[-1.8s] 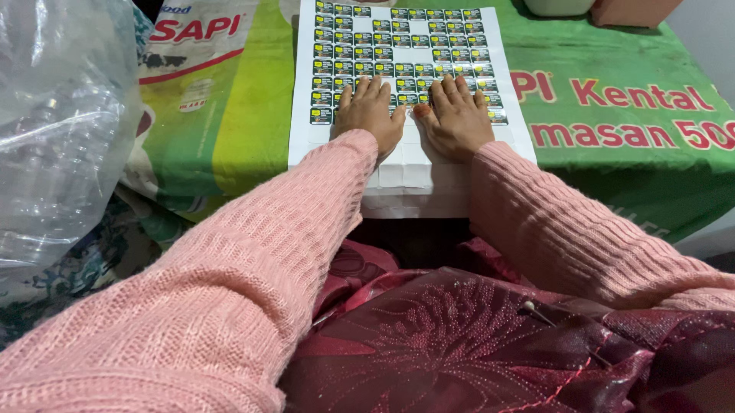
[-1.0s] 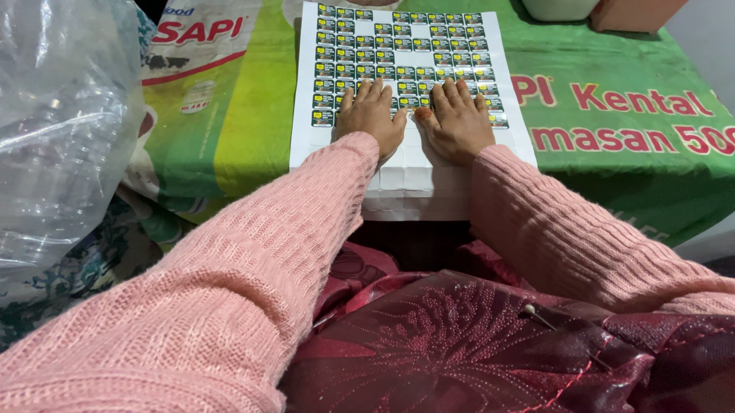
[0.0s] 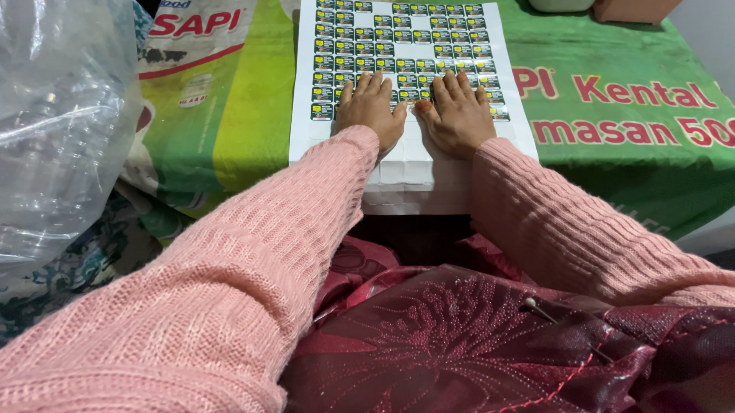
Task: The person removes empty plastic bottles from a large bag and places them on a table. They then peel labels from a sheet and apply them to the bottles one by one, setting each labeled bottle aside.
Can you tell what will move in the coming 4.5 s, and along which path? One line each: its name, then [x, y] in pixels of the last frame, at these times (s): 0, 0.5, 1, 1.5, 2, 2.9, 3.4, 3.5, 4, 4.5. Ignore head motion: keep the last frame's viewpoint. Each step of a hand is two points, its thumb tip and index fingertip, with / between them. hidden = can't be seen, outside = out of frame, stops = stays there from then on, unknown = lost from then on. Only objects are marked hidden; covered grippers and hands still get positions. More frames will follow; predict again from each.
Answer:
large clear plastic bag: [60, 124] [60, 124] [60, 124] [60, 124] [60, 124] [60, 124] outside outside outside outside
left hand: [403, 103]/[387, 78] [403, 103]/[386, 78] [403, 101]/[386, 74] [403, 104]/[386, 74] [403, 103]/[386, 74] [306, 90]/[282, 46] outside outside outside outside
right hand: [421, 102]/[440, 75] [420, 102]/[439, 75] [421, 102]/[439, 75] [421, 102]/[439, 76] [421, 102]/[437, 76] [325, 85]/[342, 35] [52, 74]/outside outside outside outside

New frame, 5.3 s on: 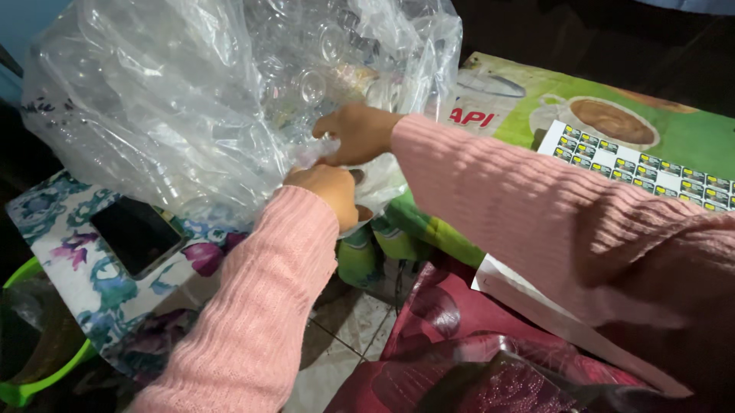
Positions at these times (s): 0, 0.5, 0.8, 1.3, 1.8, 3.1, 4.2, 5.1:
large clear plastic bag: [241, 103] [243, 107] [245, 111] [277, 107] [277, 107] [288, 114] [275, 108] [285, 110]
clear plastic bottle: hidden hidden [347, 97] [412, 65] [477, 59] [529, 119] [549, 72] [549, 72]
left hand: [367, 217]/[353, 183] [373, 209]/[360, 181] [376, 177]/[358, 165] [431, 74]/[386, 71] [487, 118]/[443, 69] [448, 161]/[434, 134] [358, 154]/[357, 148] [402, 171]/[385, 126]
right hand: [319, 165]/[313, 132] [312, 161]/[317, 119] [326, 107]/[345, 70] [485, 41]/[455, 36] [452, 149]/[476, 96] [491, 170]/[537, 144] [407, 192]/[407, 151] [432, 179]/[426, 103]

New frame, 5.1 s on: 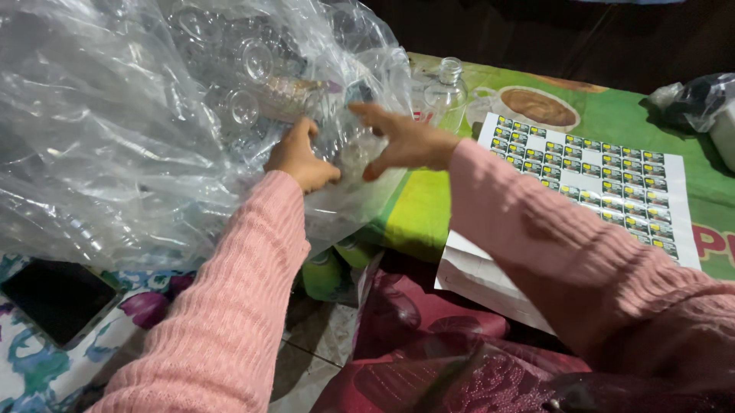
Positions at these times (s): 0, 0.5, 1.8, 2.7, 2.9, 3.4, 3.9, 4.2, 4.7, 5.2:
large clear plastic bag: [195, 132] [223, 151] stops
clear plastic bottle: [342, 135] [409, 87] [433, 126] [445, 88] [431, 92] stops
clear plastic bottle: hidden hidden hidden hidden hidden hidden [294, 166] [291, 162] [338, 120] [471, 113]
clear plastic bottle: hidden hidden hidden hidden hidden hidden [237, 141] [235, 141] [270, 82] [367, 59]
left hand: [337, 176]/[313, 133] [397, 105]/[409, 33] [439, 182]/[402, 146] [438, 157]/[423, 135] [418, 125]/[418, 115] [279, 157]/[265, 138] [270, 183]/[259, 162] [269, 183]/[262, 164] [291, 102]/[275, 76] [406, 49]/[387, 21]
right hand: [365, 181]/[349, 105] [405, 133]/[435, 69] [447, 148]/[467, 112] [497, 105]/[506, 83] [467, 88]/[472, 70] [316, 165]/[295, 129] [321, 193]/[279, 147] [313, 194]/[278, 150] [359, 140]/[335, 90] [435, 167]/[467, 144]

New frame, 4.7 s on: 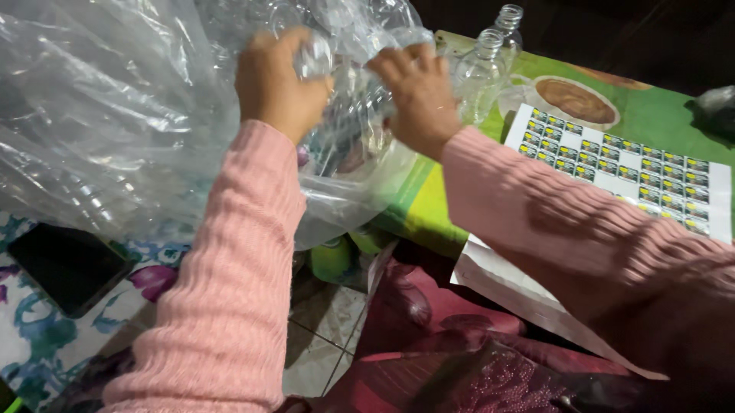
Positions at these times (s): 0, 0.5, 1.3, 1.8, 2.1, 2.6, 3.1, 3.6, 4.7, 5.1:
sheet of sticker labels: [609, 189] [609, 189] [609, 189] [683, 223] [714, 242] [576, 304] stops
clear plastic bottle: [373, 98] [518, 99] [486, 102] [479, 94] [479, 94] [479, 98] [546, 83] [558, 62] [553, 52] [553, 52]
clear plastic bottle: [304, 52] [419, 31] [452, 135] [447, 138] [449, 141] [452, 140] [490, 136] [515, 121] [522, 86] [522, 86]
left hand: [324, 75]/[310, 45] [467, 22]/outside [465, 185]/[414, 131] [458, 192]/[411, 141] [457, 195]/[413, 145] [459, 194]/[419, 152] [491, 197]/[456, 150] [515, 184]/[474, 139] [446, 149]/[443, 133] [279, 75]/[252, 53]
right hand: [390, 121]/[370, 65] [468, 155]/[504, 131] [467, 178]/[496, 132] [522, 193]/[534, 167] [560, 200]/[572, 175] [478, 73]/[480, 40] [565, 37]/[571, 9] [600, 35]/[604, 15] [496, 151]/[532, 130] [362, 124]/[361, 88]

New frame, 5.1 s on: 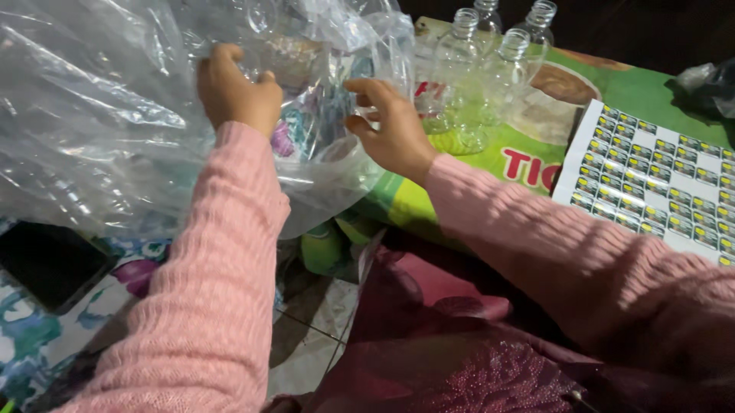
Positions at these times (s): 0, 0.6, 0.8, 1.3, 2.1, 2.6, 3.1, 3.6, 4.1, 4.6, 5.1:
clear plastic bottle: hidden hidden hidden [195, 16] [290, 53] [425, 79] [446, 123] [443, 106] [450, 105] [443, 102] [445, 96]
clear plastic bottle: hidden hidden hidden [264, 20] [412, 78] [539, 101] [544, 134] [518, 127] [508, 126] [502, 120] [491, 113]
left hand: [267, 73]/[239, 51] [210, 11]/outside [208, 15]/outside [239, 48]/outside [277, 49]/[262, 40] [447, 152]/[428, 97] [448, 183]/[419, 137] [446, 168]/[414, 134] [449, 166]/[409, 133] [441, 176]/[407, 138] [383, 126]/[382, 124]
right hand: [350, 121]/[349, 85] [271, 53]/outside [252, 52]/outside [255, 56]/outside [463, 100]/[450, 87] [527, 193]/[513, 134] [484, 208]/[541, 153] [462, 199]/[523, 150] [466, 185]/[514, 152] [463, 188]/[517, 149] [481, 172]/[500, 198]

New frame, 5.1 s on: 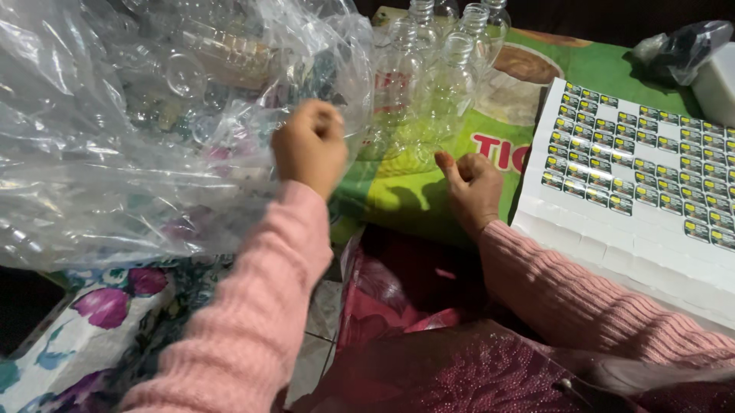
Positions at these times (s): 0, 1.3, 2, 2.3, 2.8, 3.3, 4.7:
clear plastic bottle: hidden [316, 103] [500, 94] [543, 91] [520, 75] [518, 78] [522, 69]
left hand: [334, 120]/[332, 118] [350, 146]/[305, 119] [455, 189]/[444, 159] [481, 211]/[482, 181] [479, 221]/[472, 178] [481, 225]/[473, 179] [182, 90]/[152, 95]
right hand: [439, 158]/[461, 182] [413, 148]/[400, 151] [469, 167]/[491, 117] [497, 143]/[548, 106] [486, 122]/[536, 87] [483, 132]/[540, 98] [227, 113]/[229, 89]

